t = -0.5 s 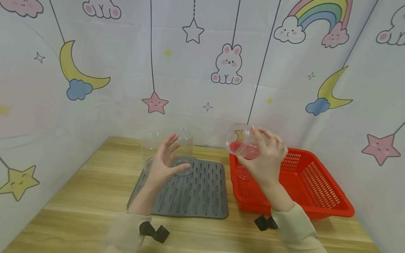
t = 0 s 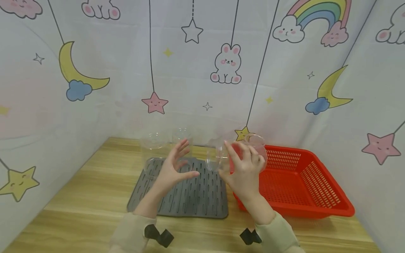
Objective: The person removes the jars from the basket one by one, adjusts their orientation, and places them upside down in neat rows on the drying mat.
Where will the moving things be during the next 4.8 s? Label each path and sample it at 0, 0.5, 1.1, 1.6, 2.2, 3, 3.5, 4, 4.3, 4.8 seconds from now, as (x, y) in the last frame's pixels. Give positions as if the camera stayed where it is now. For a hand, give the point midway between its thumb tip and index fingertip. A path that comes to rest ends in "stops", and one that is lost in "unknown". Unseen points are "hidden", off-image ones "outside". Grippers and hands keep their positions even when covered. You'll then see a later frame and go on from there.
wide clear plastic jar: (232, 157) (226, 164) (225, 168) (223, 166) (217, 155) (223, 157) (224, 159) (222, 159) (221, 159) (221, 153)
left hand: (191, 154) (200, 160) (205, 164) (203, 163) (194, 157) (200, 160) (200, 160) (199, 161) (195, 161) (169, 151)
right hand: (219, 154) (207, 165) (207, 169) (206, 172) (234, 155) (243, 147) (242, 149) (240, 149) (238, 147) (236, 144)

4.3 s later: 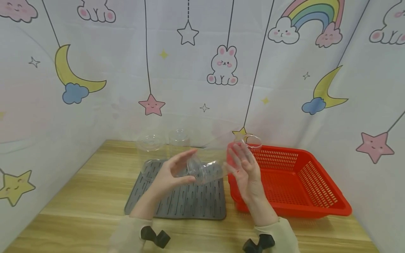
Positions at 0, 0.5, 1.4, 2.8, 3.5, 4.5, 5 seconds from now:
wide clear plastic jar: (218, 160) (219, 155) (214, 143) (206, 157) stops
left hand: (192, 163) (166, 153) (123, 150) (135, 171) (136, 176) unknown
right hand: (235, 148) (233, 145) (219, 133) (206, 144) (205, 147) (205, 148) (205, 144)

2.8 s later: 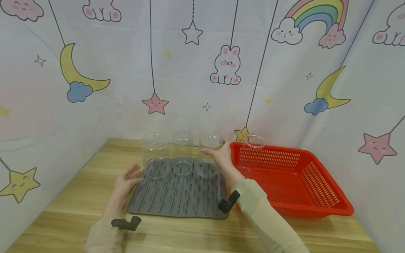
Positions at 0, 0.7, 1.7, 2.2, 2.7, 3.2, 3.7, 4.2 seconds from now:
right hand: (209, 143) (208, 146) (207, 147) (208, 143) (221, 131) (255, 127) (260, 141) (254, 149)

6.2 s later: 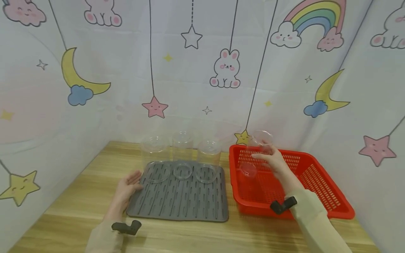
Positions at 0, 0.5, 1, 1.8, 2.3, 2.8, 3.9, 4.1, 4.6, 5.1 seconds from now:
tall clear plastic jar: (255, 154) (263, 147) (257, 141) (232, 147) (221, 160) (218, 165) (209, 161) (207, 157) (209, 154) (217, 158)
left hand: (138, 177) (134, 171) (127, 151) (169, 150) (191, 159) (196, 163) (190, 162) (185, 160) (183, 159) (190, 162)
right hand: (253, 147) (259, 141) (252, 139) (225, 146) (209, 158) (205, 164) (205, 165) (215, 159) (241, 150) (239, 149)

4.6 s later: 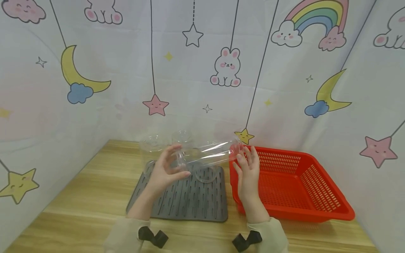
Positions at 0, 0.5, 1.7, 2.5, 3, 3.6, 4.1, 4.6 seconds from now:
tall clear plastic jar: (209, 153) (216, 158) (207, 154) (180, 158) (167, 165) (155, 173) (146, 179) (144, 181)
left hand: (183, 159) (190, 161) (176, 158) (134, 153) (132, 161) (135, 170) (136, 175) (138, 178)
right hand: (241, 149) (239, 149) (228, 139) (195, 137) (173, 145) (155, 153) (144, 160) (140, 161)

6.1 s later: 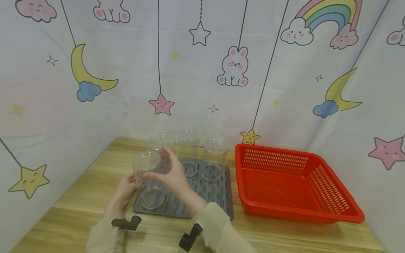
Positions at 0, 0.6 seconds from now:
left hand: (142, 177) (133, 173)
right hand: (152, 158) (176, 147)

